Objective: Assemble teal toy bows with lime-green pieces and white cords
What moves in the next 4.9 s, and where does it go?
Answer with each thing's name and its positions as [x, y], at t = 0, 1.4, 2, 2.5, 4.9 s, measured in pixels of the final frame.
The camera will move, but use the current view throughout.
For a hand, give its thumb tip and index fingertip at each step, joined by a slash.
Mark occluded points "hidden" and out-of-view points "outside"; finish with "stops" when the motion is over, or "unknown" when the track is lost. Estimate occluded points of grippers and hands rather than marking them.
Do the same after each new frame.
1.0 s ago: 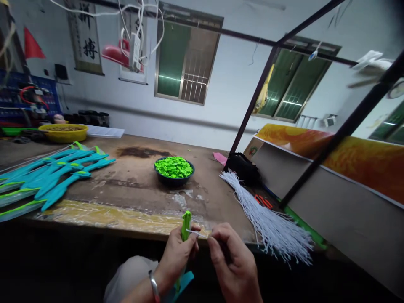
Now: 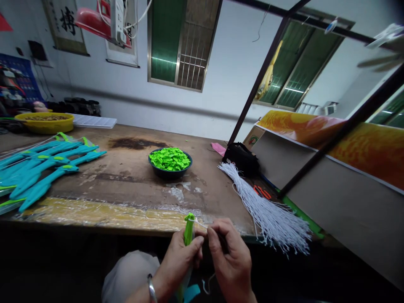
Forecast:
teal toy bow with lime-green limbs: [185, 269] [189, 275] [188, 270] [189, 270] outside
white cord: [203, 227] [201, 274] [194, 227] [192, 223] outside
left hand: [206, 235]/[204, 242] [210, 237]/[202, 249] [205, 233]/[201, 247] [207, 235]/[208, 244] outside
right hand: [211, 230]/[208, 235] [201, 231]/[192, 220] [197, 229]/[192, 229] [198, 225]/[194, 230] unknown

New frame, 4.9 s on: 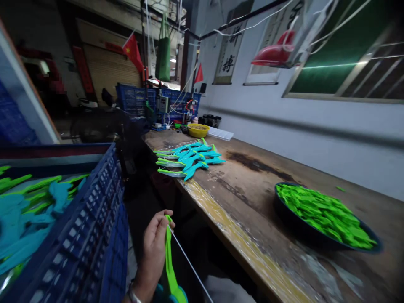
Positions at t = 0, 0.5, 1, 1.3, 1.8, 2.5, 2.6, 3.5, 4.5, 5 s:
teal toy bow with lime-green limbs: [173, 282] [179, 259] [182, 264] [180, 260] [177, 257] [186, 239] [188, 241] [195, 252] [195, 253] [192, 254]
white cord: [191, 265] [184, 230] [174, 233] [172, 233] [170, 231] [194, 237] [198, 227] [210, 255] [212, 263] [205, 254]
left hand: [166, 216]/[170, 218] [178, 221]/[179, 232] [163, 222]/[164, 227] [162, 223]/[162, 228] [169, 218]/[171, 223] [188, 219]/[192, 226] [190, 221]/[194, 228] [203, 226]/[202, 236] [205, 227]/[203, 238] [204, 232]/[202, 240]

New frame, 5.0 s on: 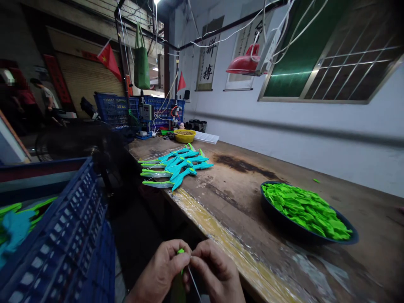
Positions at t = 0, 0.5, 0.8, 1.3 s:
white cord: [194, 283] [194, 261] [193, 258] [197, 258]
right hand: [192, 257]/[193, 266] [198, 262]/[194, 261] [199, 263]/[192, 260] [203, 257]/[200, 267]

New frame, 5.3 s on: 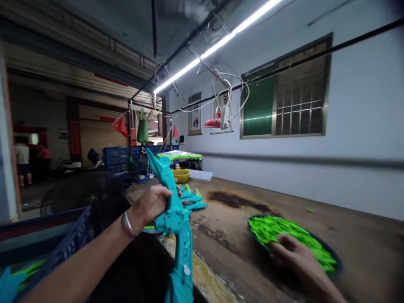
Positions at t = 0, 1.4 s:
teal toy bow with lime-green limbs: [175, 219] [173, 299]
left hand: [176, 192]/[179, 185] [168, 257]/[176, 254]

